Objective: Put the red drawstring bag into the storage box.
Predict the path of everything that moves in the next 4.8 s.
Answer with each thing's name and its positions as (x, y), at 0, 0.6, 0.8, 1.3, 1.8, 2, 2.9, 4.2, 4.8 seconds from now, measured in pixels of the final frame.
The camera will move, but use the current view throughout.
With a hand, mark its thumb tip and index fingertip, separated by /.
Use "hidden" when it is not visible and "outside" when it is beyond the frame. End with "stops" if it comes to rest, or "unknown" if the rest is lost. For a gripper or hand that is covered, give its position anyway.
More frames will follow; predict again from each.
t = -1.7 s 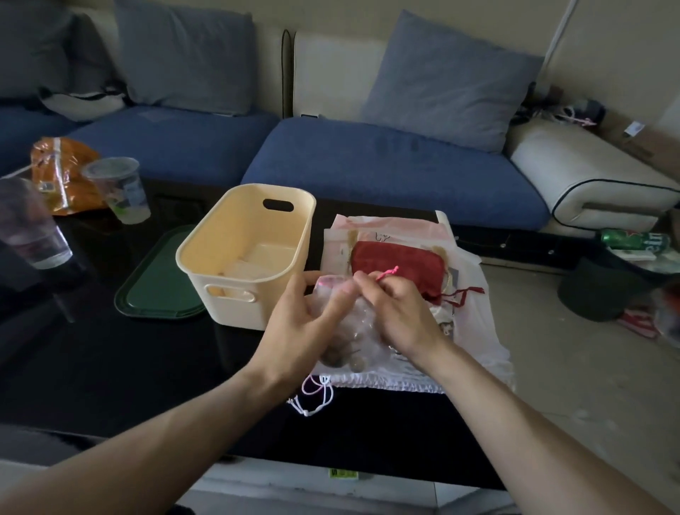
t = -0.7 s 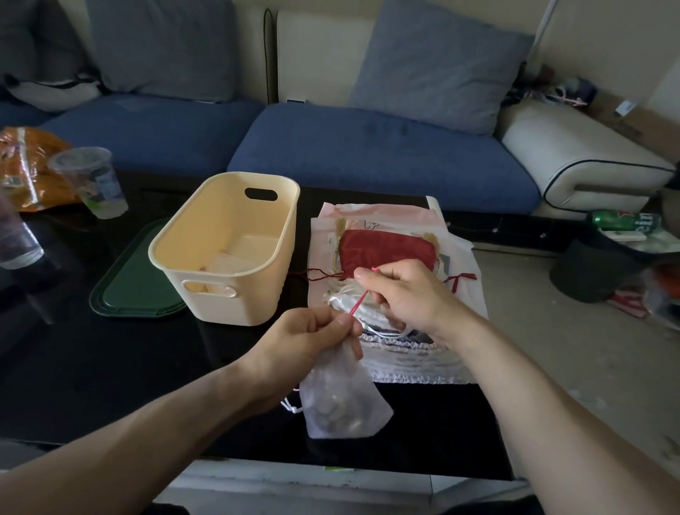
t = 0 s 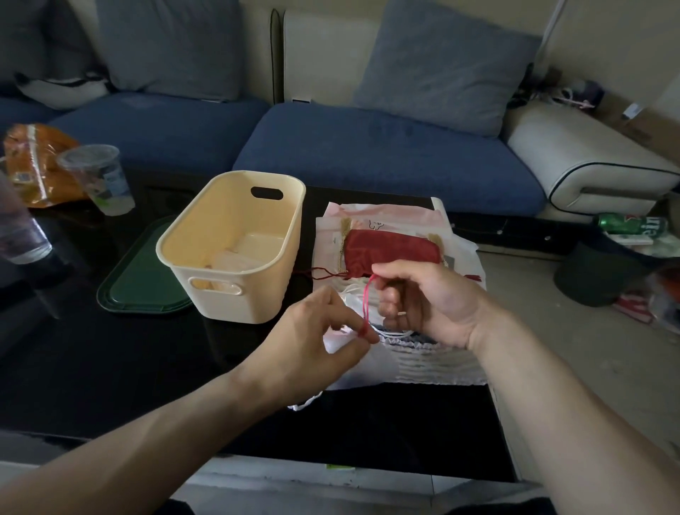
small translucent pouch with pink drawstring: (356, 364) (348, 370) (346, 364) (330, 368) (323, 355) (319, 346) (313, 340) (286, 347) (301, 359)
left hand: (367, 338)/(379, 334) (330, 323)/(338, 312) (318, 323)/(338, 301) (326, 315)/(341, 290) (325, 287)/(334, 276) (328, 287)/(336, 283) (325, 288)/(331, 279) (303, 286)/(314, 294) (322, 281)/(320, 288)
right hand: (367, 271)/(379, 289) (345, 328)/(350, 338) (338, 298)/(338, 316) (334, 285)/(332, 298) (339, 271)/(340, 285) (345, 263)/(339, 273) (332, 295)/(329, 286) (316, 287)/(312, 264) (316, 300)/(319, 293)

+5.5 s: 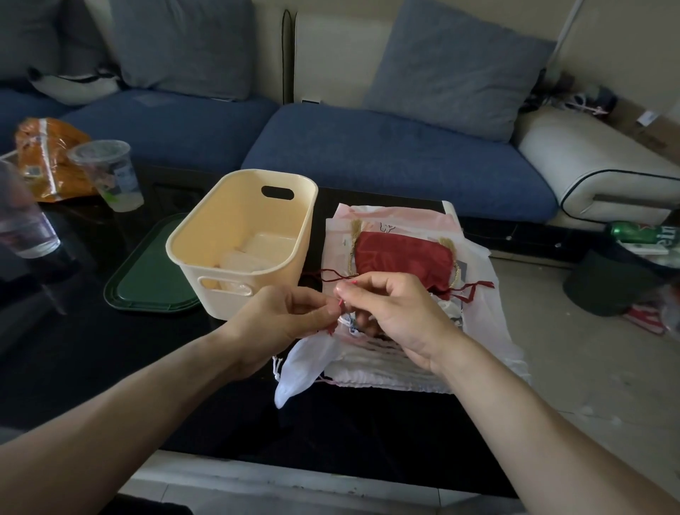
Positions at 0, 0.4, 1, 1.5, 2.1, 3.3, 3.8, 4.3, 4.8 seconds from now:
small translucent pouch with pink drawstring: (303, 365) (303, 368) (283, 357) (261, 228) hidden (261, 256) stops
red satin drawstring bag: (404, 258) (404, 258) (404, 258) (404, 258) (404, 258) (401, 282) (408, 308) (408, 309) (422, 295)
left hand: (338, 312)/(342, 314) (328, 316)/(333, 341) (340, 271)/(347, 296) (282, 163)/(292, 159) (302, 184)/(316, 170) (354, 262)/(360, 261) (371, 366)/(370, 312) (352, 318)/(358, 320) (333, 253)/(332, 301)
right hand: (338, 288)/(336, 297) (336, 284)/(337, 299) (360, 249)/(343, 282) (383, 254)/(357, 287) (408, 243)/(401, 260) (452, 278)/(450, 280) (469, 284)/(490, 324) (483, 277)/(492, 304) (540, 255)/(561, 285)

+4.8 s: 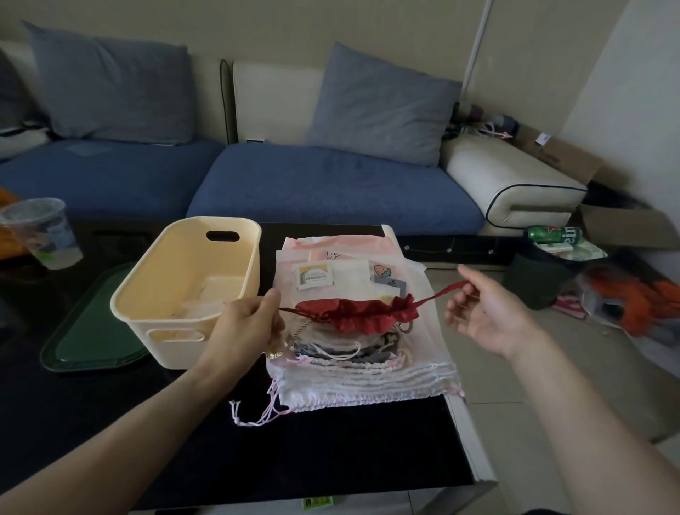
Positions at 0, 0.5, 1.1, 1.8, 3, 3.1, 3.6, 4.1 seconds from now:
red satin drawstring bag: (356, 314) (372, 311) (370, 320) (368, 323) (380, 354) (377, 357) (361, 360) (374, 365)
left hand: (275, 287)/(279, 332) (292, 270)/(308, 308) (307, 299)/(292, 321) (317, 310)/(303, 319) (360, 292)/(356, 316) (366, 299)/(364, 317) (315, 277)/(304, 266) (358, 316)/(362, 314)
right hand: (453, 267)/(468, 290) (464, 247)/(474, 269) (470, 267)/(473, 285) (426, 283)/(428, 306) (384, 300)/(376, 286) (375, 332)/(366, 310) (356, 292)/(343, 325) (364, 286)/(347, 317)

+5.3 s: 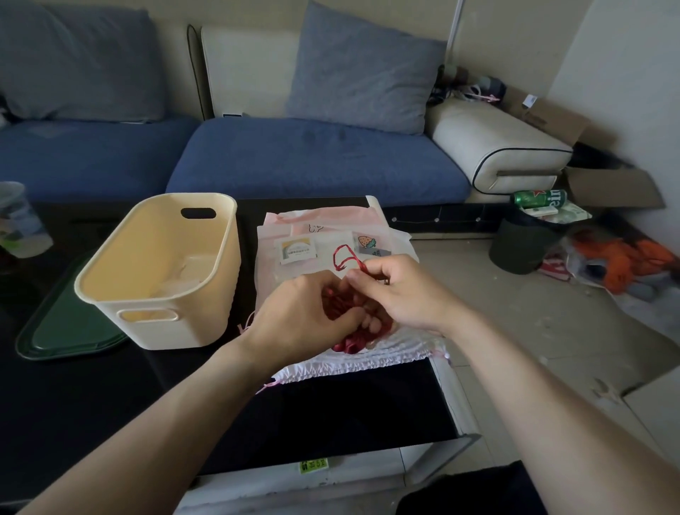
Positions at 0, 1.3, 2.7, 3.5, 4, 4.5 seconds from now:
red satin drawstring bag: (351, 321) (366, 324) (352, 294) (350, 303) (347, 299) (350, 311)
left hand: (364, 310)/(352, 296) (362, 293)/(346, 297) (324, 305)/(320, 307) (336, 266)/(338, 306) (335, 277)/(349, 296) (360, 291)/(349, 328)
right hand: (346, 271)/(344, 293) (353, 295)/(355, 288) (403, 272)/(410, 263) (361, 316)/(363, 319) (372, 292)/(399, 317) (359, 298)/(364, 283)

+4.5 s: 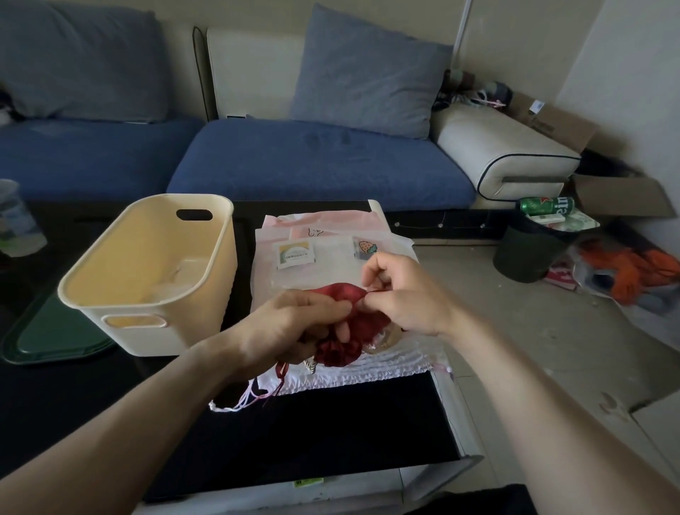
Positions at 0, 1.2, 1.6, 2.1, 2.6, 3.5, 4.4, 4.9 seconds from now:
red satin drawstring bag: (346, 322) (326, 318) (331, 312) (324, 290) (329, 289) (329, 298) (330, 306) (326, 304)
left hand: (357, 301)/(344, 341) (308, 306)/(321, 309) (322, 295)/(321, 311) (319, 289)/(320, 306) (330, 308)/(325, 317) (320, 280)/(322, 293) (311, 285)/(309, 303) (310, 278)/(310, 289)
right hand: (356, 308)/(362, 292) (332, 289)/(332, 296) (330, 285)/(344, 286) (328, 311)/(323, 302) (331, 320)/(334, 319) (334, 298)/(334, 285) (335, 353)/(357, 361) (355, 332)/(376, 345)

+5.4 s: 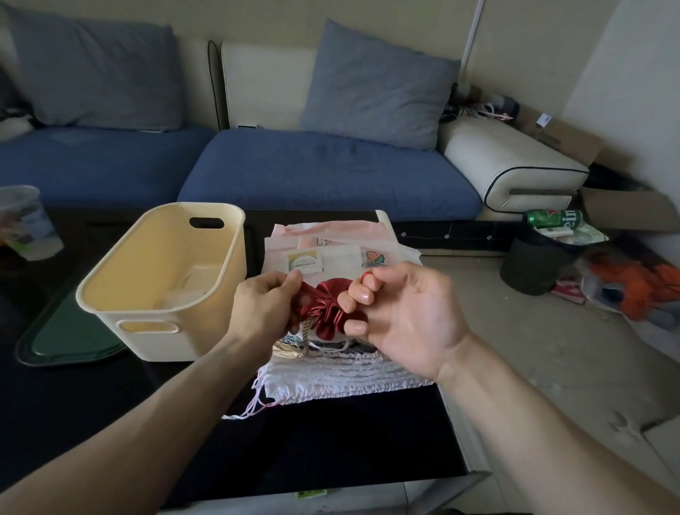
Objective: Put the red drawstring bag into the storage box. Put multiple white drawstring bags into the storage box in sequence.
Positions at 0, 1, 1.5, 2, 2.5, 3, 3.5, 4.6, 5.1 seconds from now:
red satin drawstring bag: (327, 307) (320, 270) (166, 134) (184, 216) (208, 277) (207, 275) (185, 271) stops
white drawstring bag with label: (330, 268) (330, 268) (330, 268) (330, 268) (330, 268) (330, 268) (330, 268) (308, 301) (319, 287)
left hand: (299, 271)/(306, 295) (342, 315)/(319, 244) (133, 159)/(156, 123) (184, 232)/(181, 195) (211, 256)/(208, 243) (189, 263)/(194, 250) (305, 296)/(318, 270) (306, 340)/(297, 323) (287, 305)/(277, 299)
right hand: (371, 278)/(378, 292) (325, 264)/(329, 240) (324, 265)/(323, 253) (298, 293)/(294, 284) (300, 304)/(293, 302) (308, 300)/(302, 299) (351, 309)/(341, 292) (350, 324)/(327, 306) (350, 303)/(364, 298)

